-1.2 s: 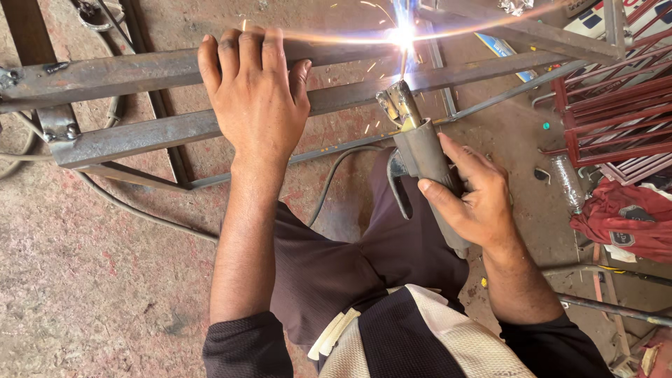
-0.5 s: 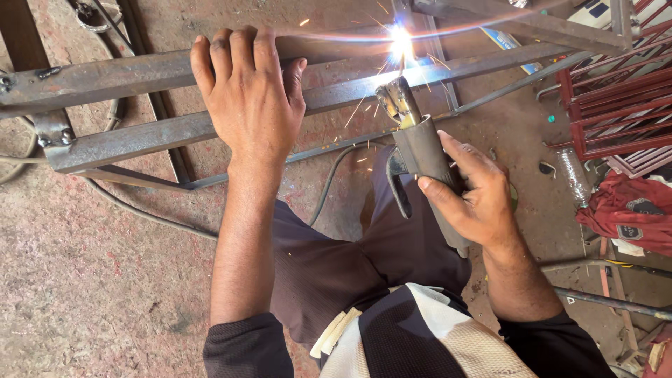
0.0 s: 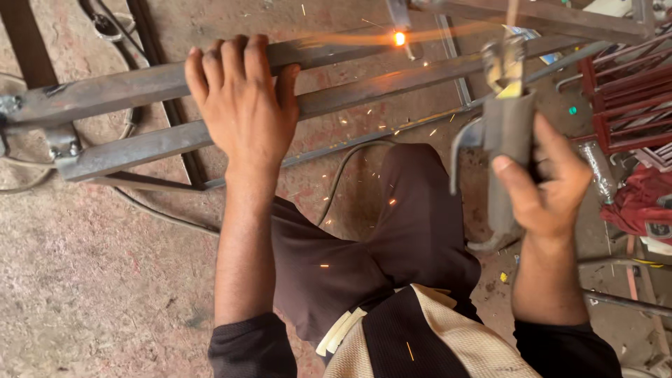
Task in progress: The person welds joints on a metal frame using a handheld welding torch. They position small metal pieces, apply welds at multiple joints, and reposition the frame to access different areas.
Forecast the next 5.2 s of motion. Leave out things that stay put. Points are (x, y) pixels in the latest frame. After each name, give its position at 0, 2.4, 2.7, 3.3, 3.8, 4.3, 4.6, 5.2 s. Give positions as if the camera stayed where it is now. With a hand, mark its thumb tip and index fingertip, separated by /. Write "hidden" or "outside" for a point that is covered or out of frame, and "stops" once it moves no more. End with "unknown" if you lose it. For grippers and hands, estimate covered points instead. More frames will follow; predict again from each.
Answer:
welding electrode holder with cable: (507, 136) (535, 234) stops
bent rebar rod: hidden hidden (519, 178) (519, 178) (519, 178) (508, 180) (493, 202) (449, 210)
small metal piece: hidden (474, 140) (445, 171) (408, 185) (358, 156) (426, 152) (433, 178) (435, 180)
right hand: (503, 162)/(525, 117) (474, 144)/(476, 129) (440, 174)/(436, 147) (421, 181)/(403, 163) (453, 146)/(452, 145) (491, 203)/(503, 206) (482, 217)/(475, 218) (452, 228)/(444, 238)

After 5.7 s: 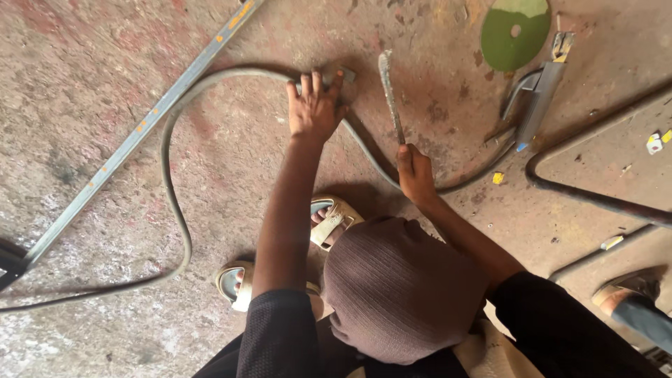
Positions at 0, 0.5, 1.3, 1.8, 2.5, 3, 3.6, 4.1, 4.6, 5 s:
bent rebar rod: (394, 110) (382, 123) (346, 95) (347, 68) (368, 41) (396, 21) (396, 21) (396, 21) (396, 21) (399, 42)
small metal piece: (342, 77) (347, 78) (323, 83) (326, 92) (315, 99) (200, 152) (261, 141) (220, 136) (303, 84) (333, 75)
small metal piece: hidden hidden hidden hidden hidden hidden outside (236, 35) (347, 69) hidden
left hand: (348, 110)/(341, 72) (346, 103)/(341, 65) (326, 87)/(318, 82) (327, 95)/(320, 89) (317, 104)/(309, 102) (205, 157)/(194, 147) (251, 122)/(254, 119) (230, 126)/(221, 106) (312, 82)/(308, 74) (337, 75)/(333, 66)
right hand: (401, 150)/(400, 161) (397, 143)/(398, 159) (367, 124)/(368, 147) (362, 112)/(361, 132) (363, 73)/(373, 73) outside outside (229, 42)/(231, 31) (338, 72)/(343, 71) (390, 71)/(397, 72)

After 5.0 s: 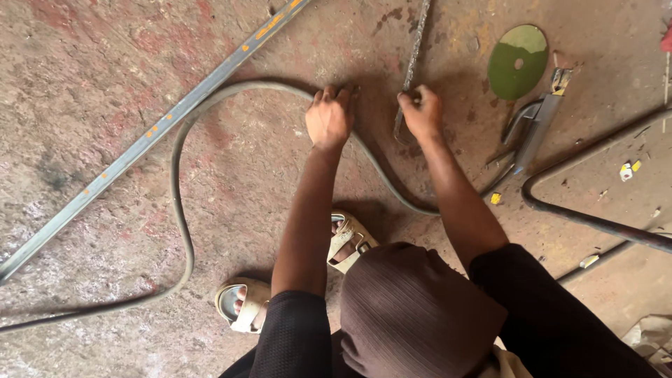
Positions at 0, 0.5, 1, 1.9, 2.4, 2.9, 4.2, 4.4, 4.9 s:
bent rebar rod: (412, 68) (386, 92) (381, 104) (363, 111) (393, 102) stops
small metal piece: (350, 94) (345, 80) (344, 79) (343, 92) (315, 93) (279, 116) hidden hidden hidden
small metal piece: hidden hidden hidden hidden (332, 100) (296, 118) hidden hidden hidden
left hand: (354, 95)/(351, 85) (356, 99)/(327, 61) (343, 93)/(336, 83) (345, 97)/(339, 91) (312, 98)/(316, 91) (269, 121)/(277, 103) unknown
right hand: (401, 95)/(407, 96) (380, 132)/(380, 134) (375, 131)/(374, 143) (374, 132)/(371, 148) (437, 111)/(454, 98) (516, 120)/(541, 128) unknown

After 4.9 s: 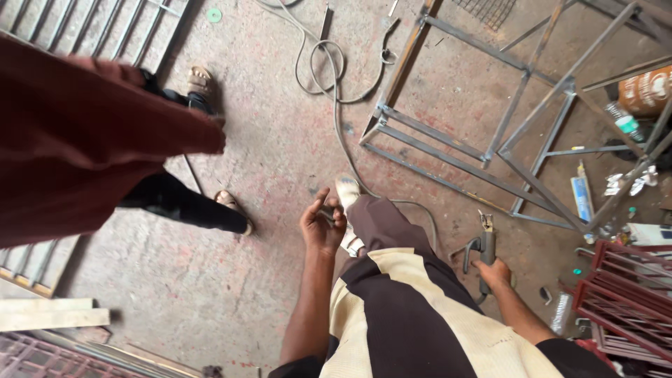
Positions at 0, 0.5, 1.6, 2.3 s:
welding electrode holder with cable: (487, 250) (456, 172) outside outside
small metal piece: (326, 213) (262, 65) outside outside
left hand: (317, 200)/(327, 189) (260, 47)/(266, 49) outside outside
right hand: (466, 253)/(482, 255) (431, 191)/(447, 205) outside outside

